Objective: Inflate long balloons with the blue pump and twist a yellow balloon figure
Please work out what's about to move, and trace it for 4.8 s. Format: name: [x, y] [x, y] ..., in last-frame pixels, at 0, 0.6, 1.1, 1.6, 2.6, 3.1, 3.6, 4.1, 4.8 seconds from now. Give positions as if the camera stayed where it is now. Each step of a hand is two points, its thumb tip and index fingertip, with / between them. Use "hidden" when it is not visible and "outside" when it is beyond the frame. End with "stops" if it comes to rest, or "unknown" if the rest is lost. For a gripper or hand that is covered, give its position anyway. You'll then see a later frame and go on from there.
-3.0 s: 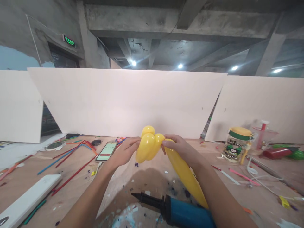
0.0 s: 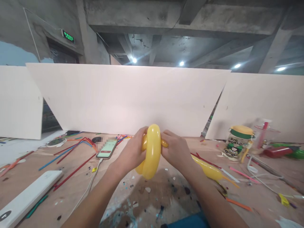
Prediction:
yellow long balloon: [152, 151] [145, 161] [152, 147] [151, 138] [128, 123] [130, 121] [138, 114] [133, 101] [131, 123]
left hand: [151, 149]/[153, 129] [144, 152]/[155, 155] [136, 143]/[145, 134] [144, 140]/[144, 124] [139, 130]/[140, 126] [132, 135]/[128, 126] [117, 146]/[107, 140] [131, 129]/[129, 126] [129, 118]/[133, 124]
right hand: [161, 144]/[158, 146] [156, 155]/[154, 148] [158, 157]/[151, 138] [158, 148]/[155, 136] [154, 151]/[155, 141] [161, 150]/[163, 147] [166, 145]/[166, 142] [154, 128]/[157, 127] [146, 143]/[143, 141]

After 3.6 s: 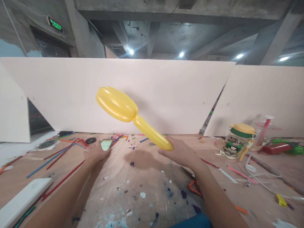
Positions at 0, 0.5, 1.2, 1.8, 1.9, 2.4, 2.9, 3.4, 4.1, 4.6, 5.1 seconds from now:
yellow long balloon: [131, 115] [125, 100] [123, 125] [128, 121] [127, 121] [121, 122] [119, 126] [116, 121] [117, 114] [119, 118] [134, 126]
left hand: [112, 147]/[102, 141] [125, 130]/[123, 127] [122, 119]/[127, 126] [133, 122]/[134, 120] [134, 121]/[133, 121] [123, 118]/[124, 118] [120, 120]/[122, 121] [123, 118]/[122, 121] [126, 120]/[122, 119] [127, 120]/[126, 118] [126, 125]/[120, 115]
right hand: [162, 150]/[161, 145] [149, 131]/[152, 129] [141, 147]/[137, 144] [141, 137]/[144, 138] [142, 138]/[144, 139] [146, 132]/[146, 138] [137, 152]/[132, 146] [137, 152]/[138, 152] [144, 137]/[144, 135] [141, 133]/[145, 133] [148, 137]/[150, 129]

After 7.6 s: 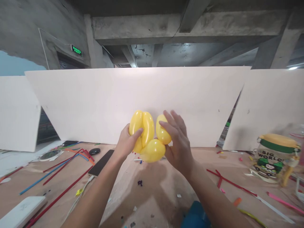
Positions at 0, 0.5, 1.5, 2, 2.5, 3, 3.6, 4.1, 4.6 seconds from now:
yellow long balloon: [149, 138] [148, 140] [145, 142] [149, 136] [153, 138] [152, 137] [152, 146] [152, 149] [153, 150]
left hand: [142, 128]/[140, 126] [135, 128]/[140, 127] [138, 137]/[138, 129] [145, 139]/[146, 127] [154, 145]/[157, 132] [148, 139]/[148, 134] [140, 140]/[141, 123] [142, 139]/[143, 129] [139, 140]/[143, 136]
right hand: [163, 136]/[162, 125] [161, 143]/[156, 132] [154, 142]/[151, 128] [163, 131]/[160, 127] [159, 138]/[152, 134] [163, 144]/[158, 126] [159, 147]/[149, 130] [158, 145]/[150, 129] [158, 144]/[153, 130]

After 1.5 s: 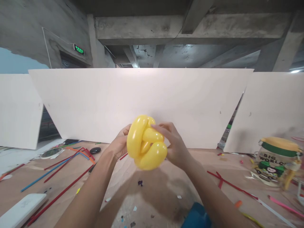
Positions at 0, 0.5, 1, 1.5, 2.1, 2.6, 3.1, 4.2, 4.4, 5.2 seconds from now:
yellow long balloon: [146, 142] [150, 136] [154, 139] [153, 137] [153, 146] [153, 149] [154, 151] [160, 127] [148, 128] [149, 130]
left hand: [139, 137]/[139, 129] [146, 139]/[148, 127] [155, 145]/[158, 132] [150, 140]/[150, 134] [141, 140]/[143, 123] [143, 139]/[144, 130] [140, 140]/[144, 136] [143, 127]/[141, 126] [152, 131]/[150, 129] [149, 132]/[148, 136]
right hand: [156, 142]/[152, 129] [164, 131]/[162, 128] [160, 139]/[154, 135] [164, 145]/[160, 126] [160, 148]/[150, 130] [159, 146]/[151, 130] [159, 144]/[155, 131] [169, 131]/[173, 120] [157, 140]/[160, 125] [156, 141]/[156, 131]

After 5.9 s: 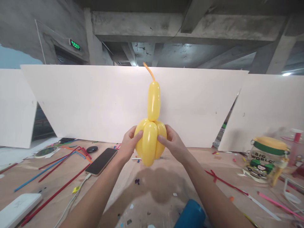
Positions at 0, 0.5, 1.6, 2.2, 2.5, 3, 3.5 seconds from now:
yellow long balloon: [151, 132] [153, 129] [158, 134] [151, 140] [149, 141] [140, 145] [140, 145]
red uninflated long balloon: [59, 189] [59, 189] [59, 189] [59, 189] [59, 189] [59, 189] [86, 158]
right hand: [157, 136]/[156, 128] [155, 139]/[161, 129] [169, 127]/[169, 128] [168, 137]/[169, 138] [166, 142]/[164, 144] [163, 144]/[161, 147] [163, 143]/[160, 145]

